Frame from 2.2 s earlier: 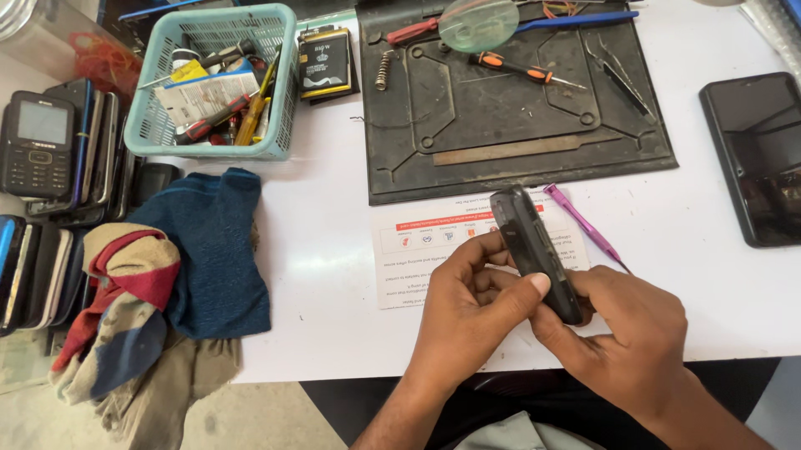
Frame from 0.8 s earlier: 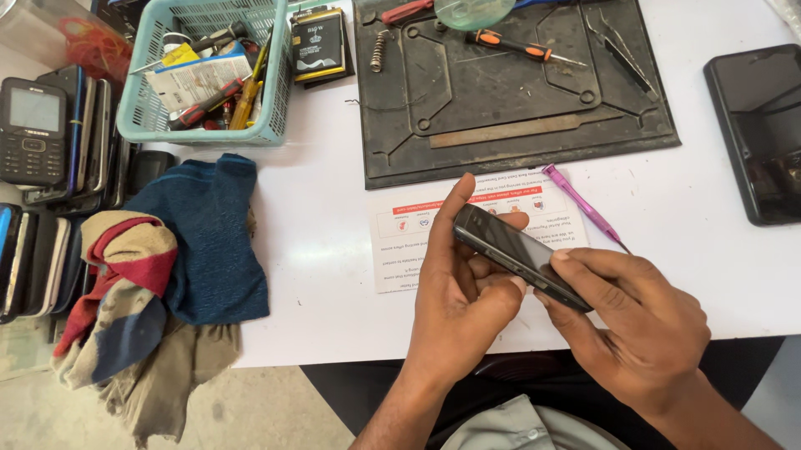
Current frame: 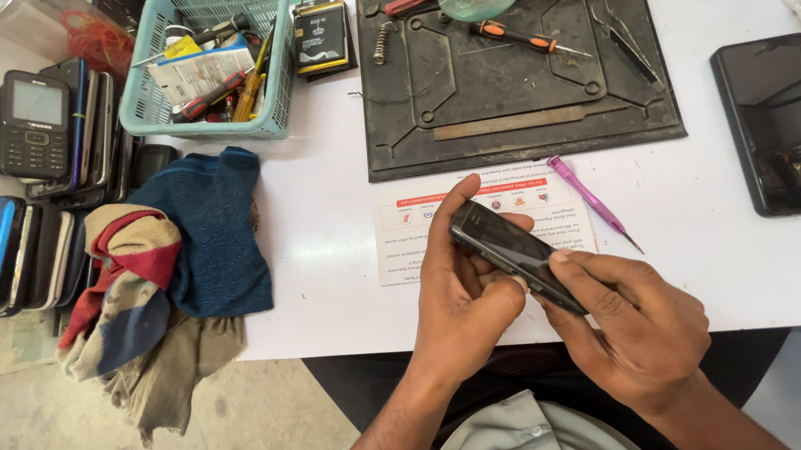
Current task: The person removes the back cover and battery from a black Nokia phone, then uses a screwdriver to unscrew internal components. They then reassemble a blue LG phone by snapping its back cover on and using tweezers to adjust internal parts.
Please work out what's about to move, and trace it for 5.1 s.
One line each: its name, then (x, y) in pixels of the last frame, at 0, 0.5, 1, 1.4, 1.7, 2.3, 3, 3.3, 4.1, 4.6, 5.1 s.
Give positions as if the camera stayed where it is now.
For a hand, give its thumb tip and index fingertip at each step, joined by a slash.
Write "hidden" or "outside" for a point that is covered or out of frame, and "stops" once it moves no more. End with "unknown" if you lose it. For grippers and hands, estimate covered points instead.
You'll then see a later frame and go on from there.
black Nokia phone: (518, 257) (520, 255) (509, 255) (505, 265) (491, 264) (511, 336) (546, 380) (546, 389) (554, 391) stops
black phone back cover: hidden hidden (512, 258) (505, 265) (491, 264) (513, 336) (546, 380) (546, 389) (554, 391) stops
black microSD card: hidden hidden hidden hidden (577, 255) (581, 259) (594, 297) (607, 297) (611, 304) stops
left hand: (507, 288)/(470, 183) (504, 282)/(465, 182) (501, 246)/(480, 203) (511, 263)/(487, 214) (497, 254)/(473, 205) (512, 244)/(523, 270) (574, 288)/(577, 313) (576, 296)/(584, 304) (583, 299)/(589, 306) stops
right hand: (543, 293)/(558, 254) (543, 285)/(560, 254) (556, 279)/(554, 252) (552, 283)/(560, 280) (589, 263)/(588, 260) (601, 260)/(591, 261) (609, 303)/(595, 278) (619, 303)/(615, 281) (620, 315)/(622, 292) (615, 325)/(621, 299) (615, 323)/(624, 298)

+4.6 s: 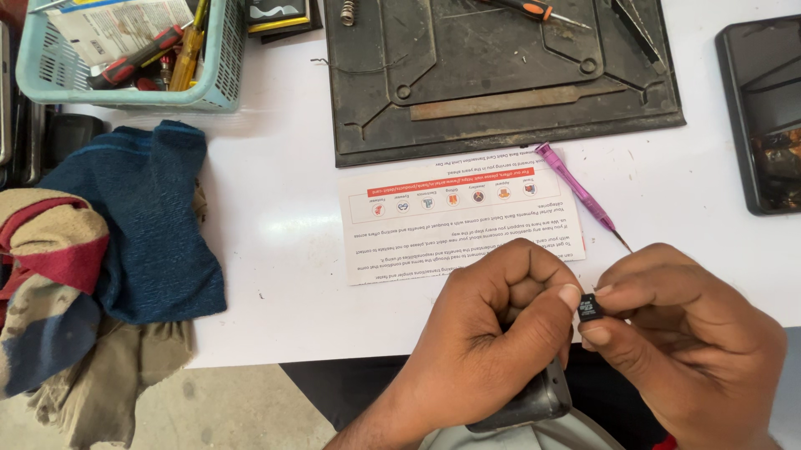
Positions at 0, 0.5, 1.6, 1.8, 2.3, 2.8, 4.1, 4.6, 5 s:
black Nokia phone: (534, 394) (535, 395) (534, 397) (534, 396) (534, 395) (535, 394) (511, 378) (427, 292) (426, 275)
black phone back cover: (534, 394) (535, 395) (534, 397) (534, 396) (534, 395) (535, 394) (511, 378) hidden hidden
black microSD card: (589, 306) (590, 306) (591, 310) (590, 310) (589, 310) (590, 310) (586, 290) hidden hidden
right hand: (594, 321)/(602, 294) (594, 319)/(605, 294) (595, 321)/(603, 294) (594, 322)/(602, 295) (593, 322)/(601, 295) (596, 320)/(602, 296) (611, 286)/(591, 293) (612, 228)/(602, 273) (703, 101)/(695, 128)

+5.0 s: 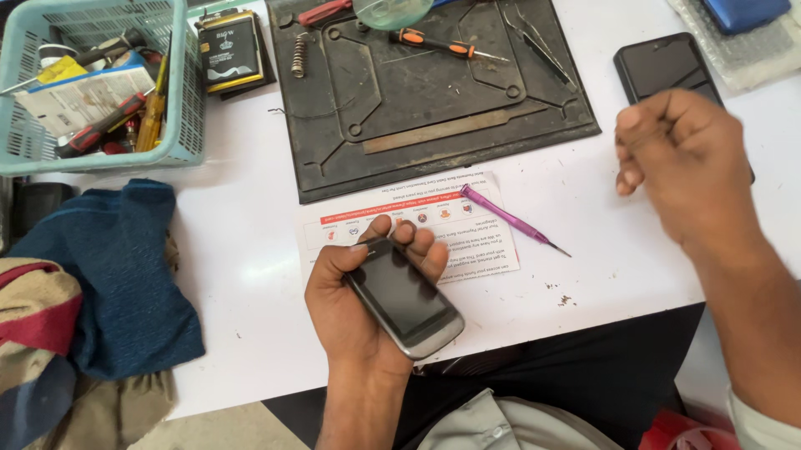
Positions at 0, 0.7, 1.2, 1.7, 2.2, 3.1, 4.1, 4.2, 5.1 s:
black Nokia phone: (402, 296) (422, 231) (433, 230) (470, 230) (470, 261) (469, 257) (461, 262) (454, 270) (419, 261)
black phone back cover: hidden hidden hidden hidden hidden hidden (460, 255) (470, 245) (562, 126)
left hand: (362, 242)/(388, 217) (376, 228)/(386, 206) (397, 236)/(399, 213) (429, 230)/(414, 187) (444, 257)/(410, 189) (447, 256)/(412, 184) (475, 261)/(431, 197) (466, 264)/(428, 195) (368, 249)/(415, 192)
right hand: (624, 110)/(623, 134) (538, 49)/(536, 34) (500, 40)/(501, 20) (494, 252)/(500, 222) (494, 294)/(510, 246) (526, 307)/(514, 247) (506, 298)/(477, 255) (509, 287)/(482, 238) (629, 137)/(628, 122)

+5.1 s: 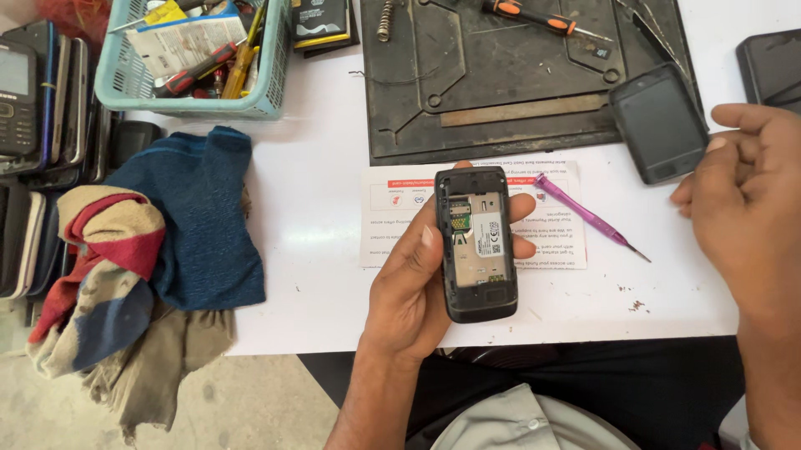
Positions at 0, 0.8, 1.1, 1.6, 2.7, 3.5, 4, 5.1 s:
black Nokia phone: (476, 244) (474, 238) (476, 230) (499, 201) (560, 219) (574, 207) (569, 213) (549, 225)
purple screwdriver: (589, 216) (572, 202) (571, 202) (606, 214) (595, 215) stops
left hand: (428, 224)/(479, 173) (418, 213)/(479, 176) (428, 200)/(484, 179) (482, 221)/(511, 155) (519, 224)/(554, 148) (489, 224)/(543, 169) (481, 223)/(542, 173) (463, 226)/(523, 190)
right hand: (724, 142)/(725, 126) (600, 211)/(610, 197) (592, 191)/(597, 192) (569, 189)/(581, 183) (600, 269)/(594, 147) (608, 249)/(618, 157) (603, 259)/(619, 162) (583, 280)/(601, 182)

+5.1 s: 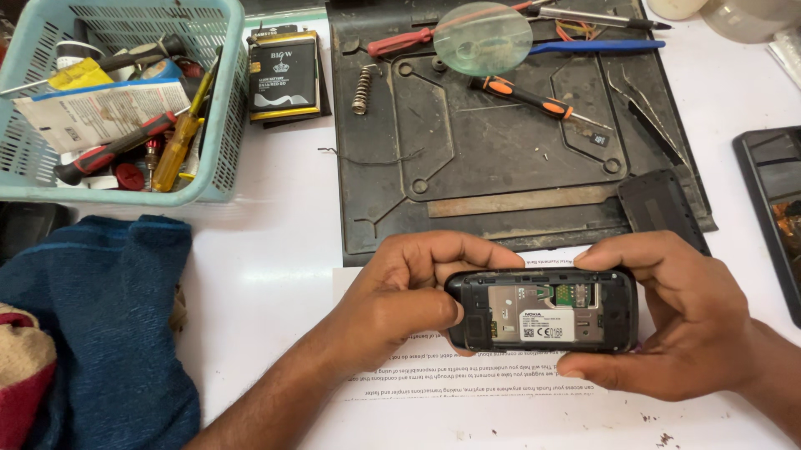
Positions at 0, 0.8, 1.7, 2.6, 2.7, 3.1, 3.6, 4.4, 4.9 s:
black Nokia phone: (542, 310) (546, 311) (551, 308) (505, 314) (504, 316) (509, 307) (505, 307) (501, 305) (506, 314)
orange and black screwdriver: (533, 99) (533, 99) (533, 99) (533, 99) (533, 99) (533, 99) (533, 99) (530, 91) (606, 134)
left hand: (449, 317)/(512, 269) (454, 314)/(515, 263) (459, 310)/(516, 252) (505, 304)/(496, 294) (505, 307)/(494, 296) (509, 327)/(487, 280) (499, 342)/(481, 278) (501, 346)/(491, 273) (513, 365)/(497, 284)
right hand: (579, 368)/(593, 261) (585, 372)/(593, 261) (591, 366)/(598, 255) (582, 254)/(582, 216) (617, 191)/(618, 174) (678, 110)/(677, 108) (657, 130)/(658, 119) (574, 104)/(585, 75) (620, 160)/(631, 143)

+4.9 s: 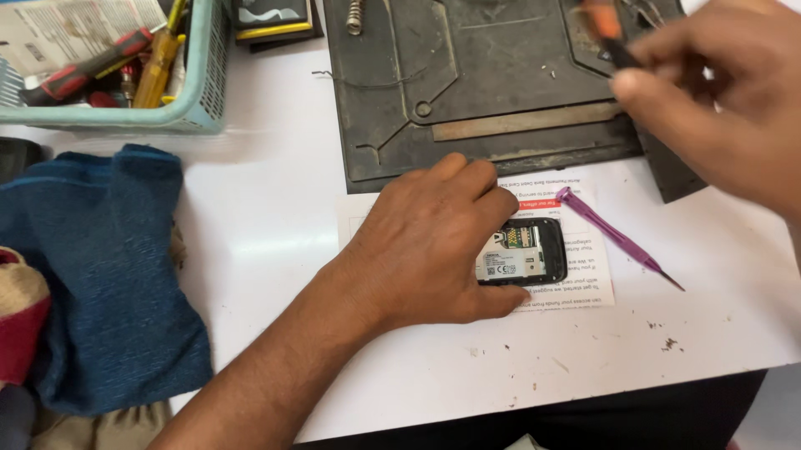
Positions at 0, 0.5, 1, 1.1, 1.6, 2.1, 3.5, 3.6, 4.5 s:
black Nokia phone: (507, 252) (501, 266) (499, 268) (499, 267) (494, 258) (514, 252) (515, 260) (515, 265) (514, 256)
orange and black screwdriver: (616, 48) (673, 186) (650, 202) (647, 206) (608, 211) (614, 181) hidden hidden hidden
left hand: (515, 300)/(498, 224) (501, 311)/(489, 242) (501, 314)/(491, 241) (501, 313)/(488, 242) (513, 281)/(502, 205) (535, 224)/(537, 203) (503, 226)/(533, 204) (510, 222)/(537, 203) (512, 237)/(553, 188)
right hand: (620, 90)/(631, 73) (604, 229)/(605, 206) (581, 243)/(577, 210) (582, 252)/(569, 222) (560, 246)/(542, 224) (567, 223)/(552, 196) (604, 256)/(545, 206) (602, 250)/(554, 221) (590, 247)/(624, 197)

